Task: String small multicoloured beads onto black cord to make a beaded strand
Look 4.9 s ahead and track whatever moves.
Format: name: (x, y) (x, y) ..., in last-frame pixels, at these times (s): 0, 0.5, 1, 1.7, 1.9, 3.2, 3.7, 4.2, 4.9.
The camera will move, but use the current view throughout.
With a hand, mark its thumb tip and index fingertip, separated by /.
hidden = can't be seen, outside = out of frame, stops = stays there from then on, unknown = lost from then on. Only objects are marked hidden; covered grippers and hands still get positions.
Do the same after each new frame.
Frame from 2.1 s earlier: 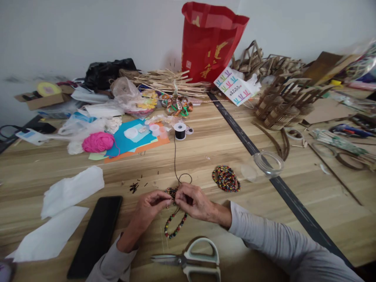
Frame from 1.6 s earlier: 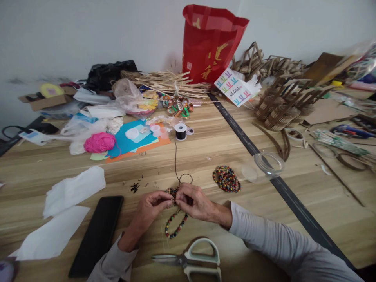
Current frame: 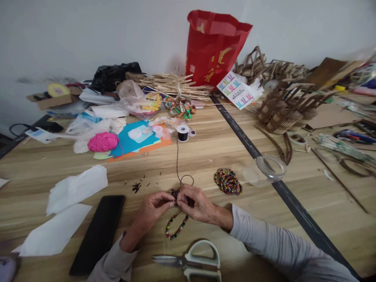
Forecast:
right hand: (179, 202)/(180, 205) (178, 203)/(180, 206) (178, 202)/(179, 205) (176, 203)/(178, 205) (176, 204)/(178, 205) (177, 213)/(182, 213) (175, 208)/(178, 205) (176, 205)/(178, 206) (179, 197)/(179, 201)

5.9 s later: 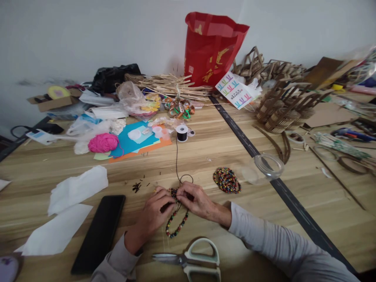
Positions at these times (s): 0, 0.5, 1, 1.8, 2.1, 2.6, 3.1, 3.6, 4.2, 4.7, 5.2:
left hand: (174, 202)/(177, 206) (171, 199)/(173, 199) (172, 200)/(173, 201) stops

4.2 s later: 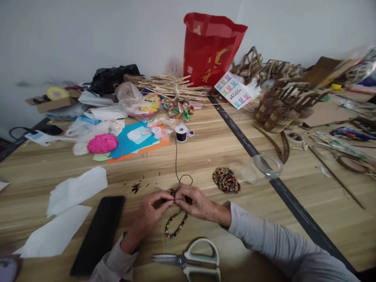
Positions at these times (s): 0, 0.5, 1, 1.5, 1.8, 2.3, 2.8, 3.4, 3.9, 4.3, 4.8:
right hand: (177, 201)/(178, 204) (177, 201)/(178, 204) (177, 201)/(178, 204) (174, 205)/(178, 205) (174, 206)/(178, 206) (176, 202)/(176, 204) (176, 202)/(176, 204) (174, 205)/(176, 204) (178, 213)/(179, 213) (175, 207)/(178, 206) (173, 207)/(175, 204)

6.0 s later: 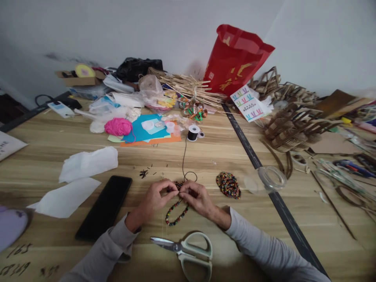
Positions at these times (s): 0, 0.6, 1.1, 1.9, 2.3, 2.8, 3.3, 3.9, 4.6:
left hand: (178, 191)/(177, 195) (178, 192)/(178, 196) (178, 192)/(178, 196) (169, 196)/(170, 200) (171, 197)/(171, 201) (172, 194)/(174, 199) (175, 190)/(175, 190) (179, 187)/(178, 187) (179, 188)/(179, 187)
right hand: (180, 194)/(180, 196) (180, 193)/(181, 196) (180, 194)/(180, 197) (182, 190)/(182, 193) (182, 190)/(182, 192) (181, 190)/(180, 190) (180, 191)/(180, 192) (184, 189)/(185, 191) (184, 188)/(186, 191)

